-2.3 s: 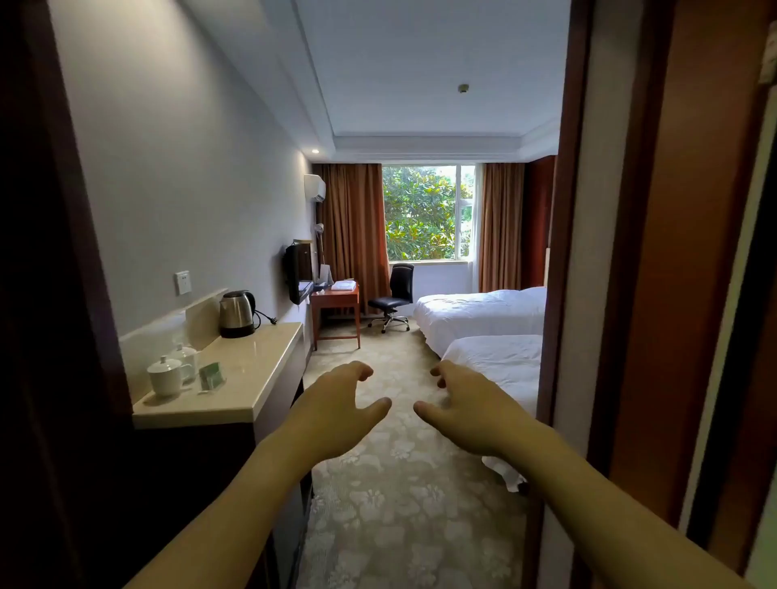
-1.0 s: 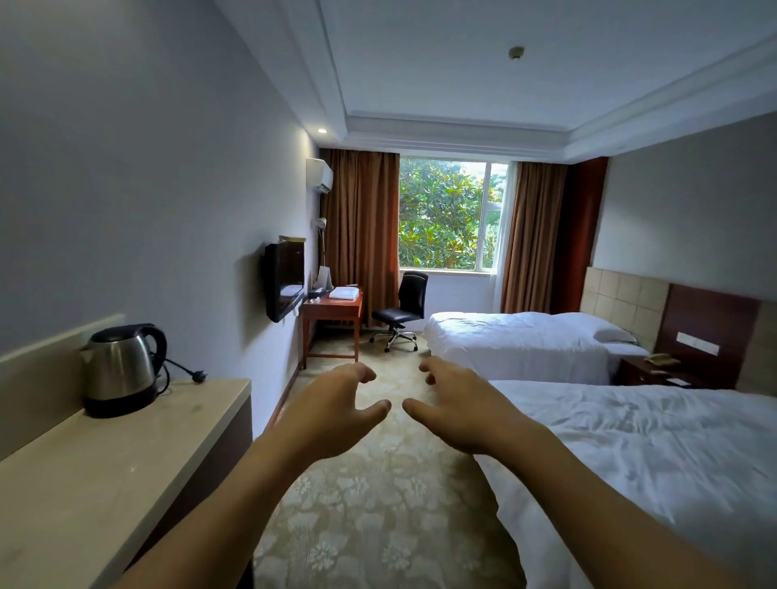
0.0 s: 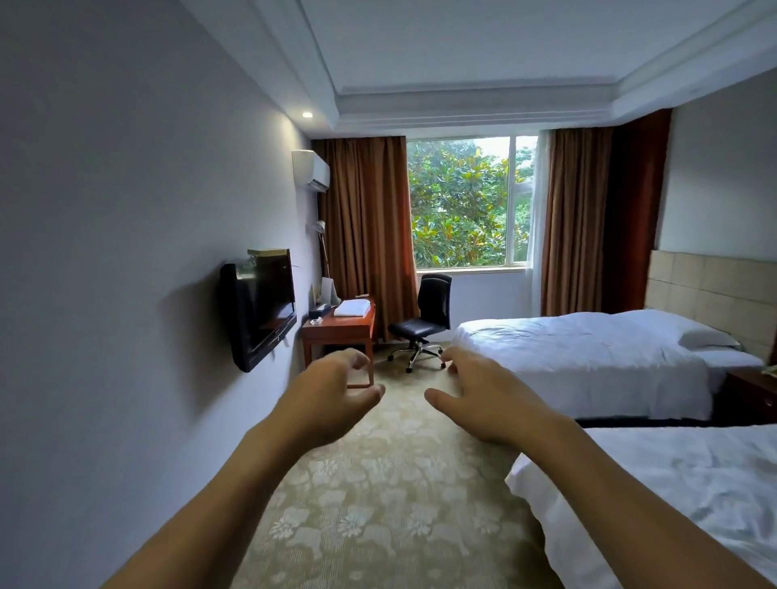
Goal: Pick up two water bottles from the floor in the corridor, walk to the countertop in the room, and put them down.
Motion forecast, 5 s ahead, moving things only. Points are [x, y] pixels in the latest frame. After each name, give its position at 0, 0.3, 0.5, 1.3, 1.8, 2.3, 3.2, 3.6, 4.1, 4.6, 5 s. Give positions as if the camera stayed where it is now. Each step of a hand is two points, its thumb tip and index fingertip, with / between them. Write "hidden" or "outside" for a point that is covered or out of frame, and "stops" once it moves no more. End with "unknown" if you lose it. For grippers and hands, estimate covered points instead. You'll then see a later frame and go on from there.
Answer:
left hand: [387, 384]/[374, 355] [384, 340]/[377, 322] [376, 312]/[372, 300] [388, 276]/[384, 271] [396, 265]/[393, 261] [385, 257]/[382, 255] [330, 271]/[322, 270] [375, 273]/[372, 272] [399, 280]/[402, 280] [403, 303]/[407, 303] [404, 330]/[409, 334]
right hand: [424, 385]/[438, 356] [406, 339]/[417, 321] [394, 310]/[403, 298] [397, 273]/[403, 267] [405, 263]/[410, 260] [392, 256]/[396, 252] [332, 267]/[319, 263] [372, 269]/[359, 264] [390, 277]/[382, 273] [385, 299]/[375, 293] [381, 326]/[367, 323]

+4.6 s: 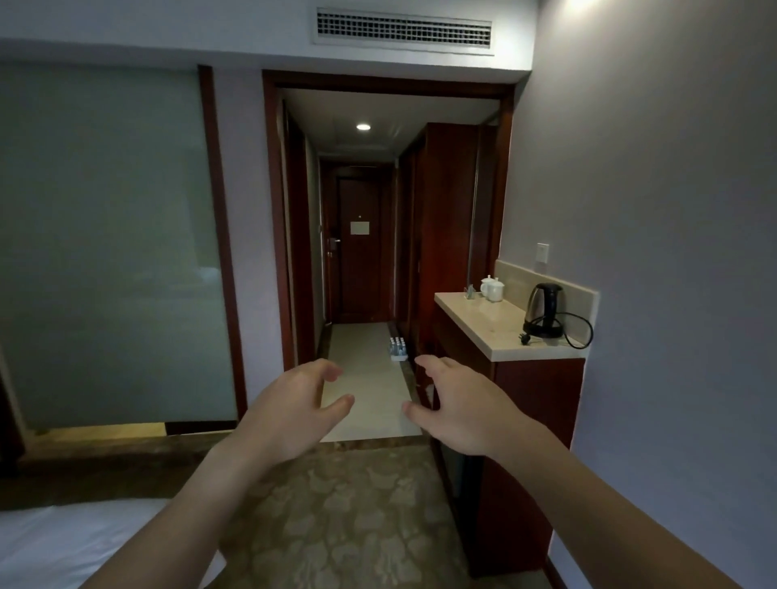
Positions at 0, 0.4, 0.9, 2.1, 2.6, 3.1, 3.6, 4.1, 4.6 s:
left hand: [353, 387]/[345, 362] [357, 310]/[353, 300] [369, 279]/[364, 272] [361, 244]/[359, 241] [357, 236]/[355, 233] [350, 231]/[348, 229] [353, 230]/[352, 229] [372, 239]/[371, 238] [392, 263]/[394, 263]
right hand: [398, 388]/[411, 340] [381, 308]/[391, 289] [381, 283]/[385, 277] [364, 243]/[367, 239] [362, 237]/[363, 233] [355, 232]/[357, 228] [357, 230]/[359, 227] [375, 236]/[378, 235] [397, 259]/[402, 260]

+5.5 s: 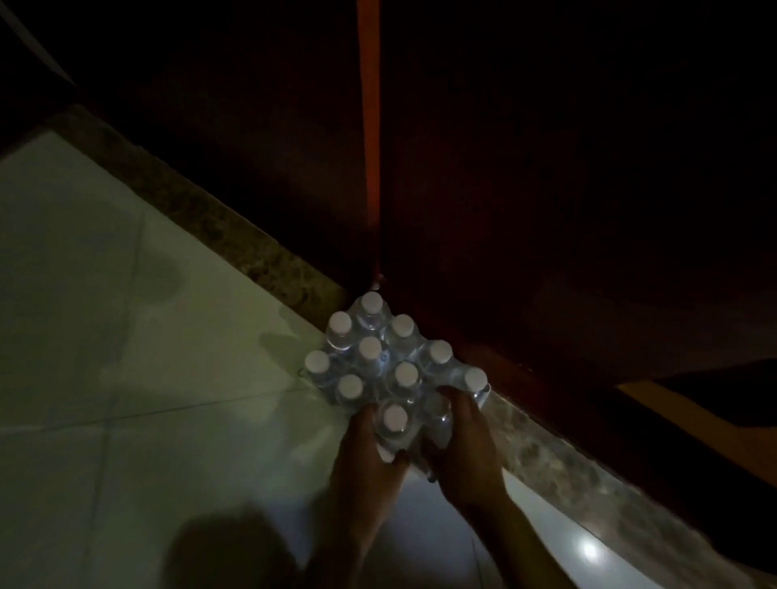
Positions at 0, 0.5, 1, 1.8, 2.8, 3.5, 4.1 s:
clear water bottle with white cap: [395, 431] [394, 437] [517, 388] hidden hidden hidden hidden
clear water bottle with white cap: [436, 415] [433, 420] outside hidden hidden hidden hidden
left hand: [409, 447]/[388, 406] [423, 437]/[400, 411] [660, 532]/[581, 255] unknown
right hand: [418, 443]/[429, 393] [414, 421]/[431, 392] [653, 438]/outside unknown

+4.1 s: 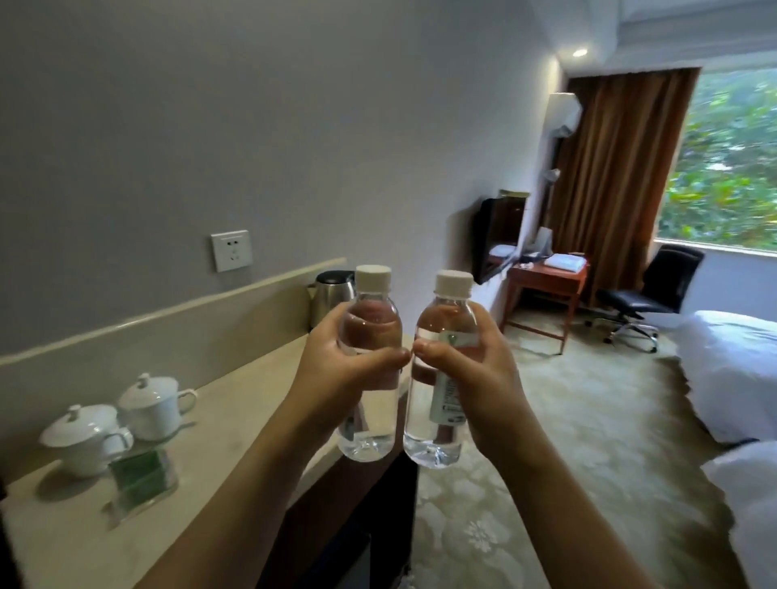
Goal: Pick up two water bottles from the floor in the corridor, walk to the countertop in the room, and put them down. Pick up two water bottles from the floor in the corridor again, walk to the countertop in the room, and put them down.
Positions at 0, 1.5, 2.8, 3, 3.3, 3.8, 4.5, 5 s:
clear water bottle with white cap: [369, 366] [285, 363] [238, 344] [236, 342] [234, 343] [233, 341] [249, 334] hidden
clear water bottle with white cap: [442, 370] [306, 357] [261, 337] [259, 336] [259, 337] [254, 336] [264, 327] hidden
left hand: [405, 350]/[385, 309] [304, 382]/[279, 365] [261, 365]/[233, 360] [260, 361]/[232, 358] [256, 364]/[230, 360] [257, 360]/[228, 360] [252, 360]/[233, 358] outside
right hand: [412, 343]/[425, 310] [307, 382]/[297, 358] [261, 365]/[262, 348] [258, 365]/[263, 349] [258, 367]/[260, 351] [250, 368]/[261, 350] [269, 352]/[271, 344] outside

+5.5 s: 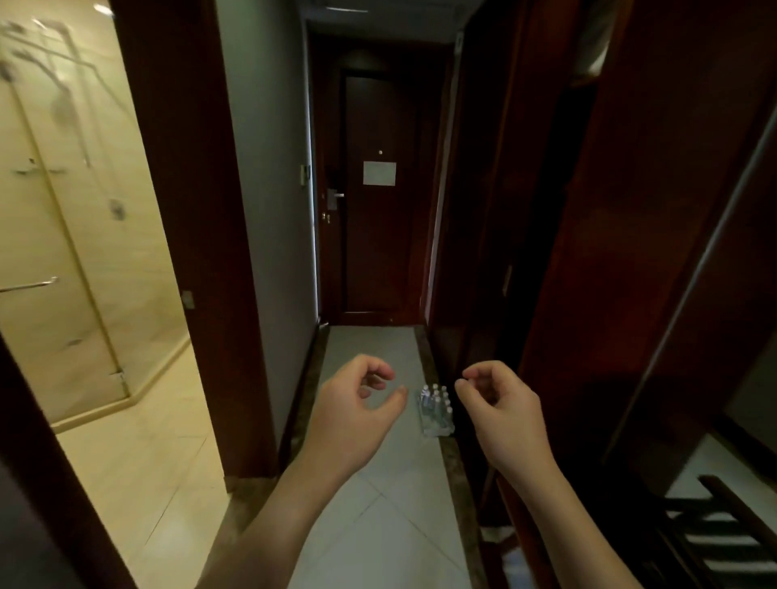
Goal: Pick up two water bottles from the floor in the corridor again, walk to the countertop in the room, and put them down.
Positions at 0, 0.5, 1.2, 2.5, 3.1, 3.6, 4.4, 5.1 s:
clear water bottle with white cap: hidden hidden hidden [425, 366] [427, 405] [428, 359] [443, 195] [510, 223]
clear water bottle with white cap: hidden hidden hidden hidden [434, 406] [437, 365] [457, 197] [499, 218]
left hand: [403, 388]/[394, 377] [425, 311]/[422, 302] [414, 234]/[413, 229] [427, 361]/[425, 357] [431, 405]/[429, 402] [430, 364]/[430, 359] [448, 199]/[451, 194] [500, 218]/[516, 215]
right hand: [458, 380]/[460, 380] [469, 302]/[468, 302] [428, 234]/[430, 231] [432, 373]/[439, 376] [431, 402]/[436, 401] [431, 365]/[439, 360] [450, 194]/[458, 190] [500, 210]/[514, 209]

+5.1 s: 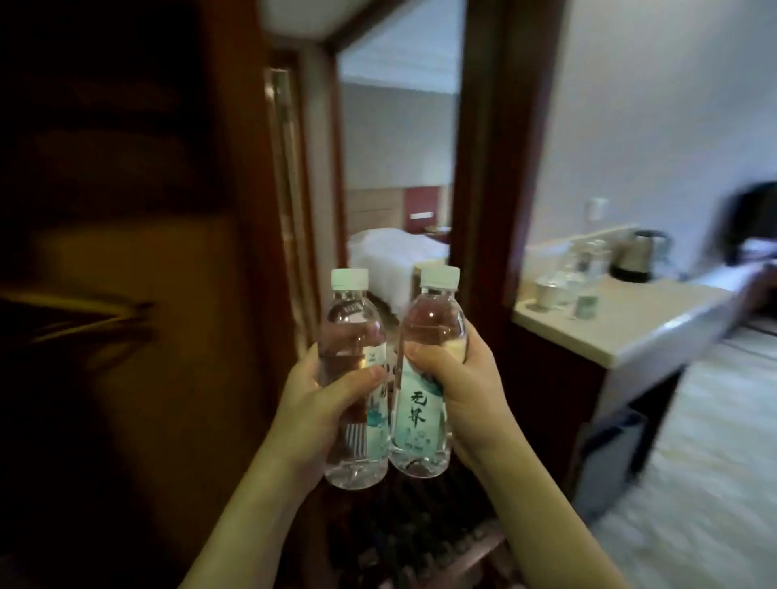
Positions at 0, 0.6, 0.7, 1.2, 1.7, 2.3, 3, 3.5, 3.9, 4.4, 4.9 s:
clear water bottle with white cap: [354, 380] outside outside outside [733, 251] [647, 245] [608, 275] [595, 272] [573, 269] [571, 264] [564, 269]
clear water bottle with white cap: [429, 373] outside outside outside outside [670, 237] [625, 266] [613, 266] [598, 261] [590, 261] [589, 262]
left hand: [402, 378]/[399, 345] outside outside outside [762, 252]/[749, 236] [661, 250]/[651, 234] [620, 276]/[605, 269] [609, 278]/[593, 273] [584, 278]/[572, 272] [579, 274]/[572, 266] [576, 279]/[562, 273]
right hand: [425, 356]/[432, 331] outside outside outside [771, 236]/[767, 229] [666, 239]/[661, 230] [623, 269]/[613, 259] [613, 277]/[611, 264] [601, 270]/[594, 262] stops

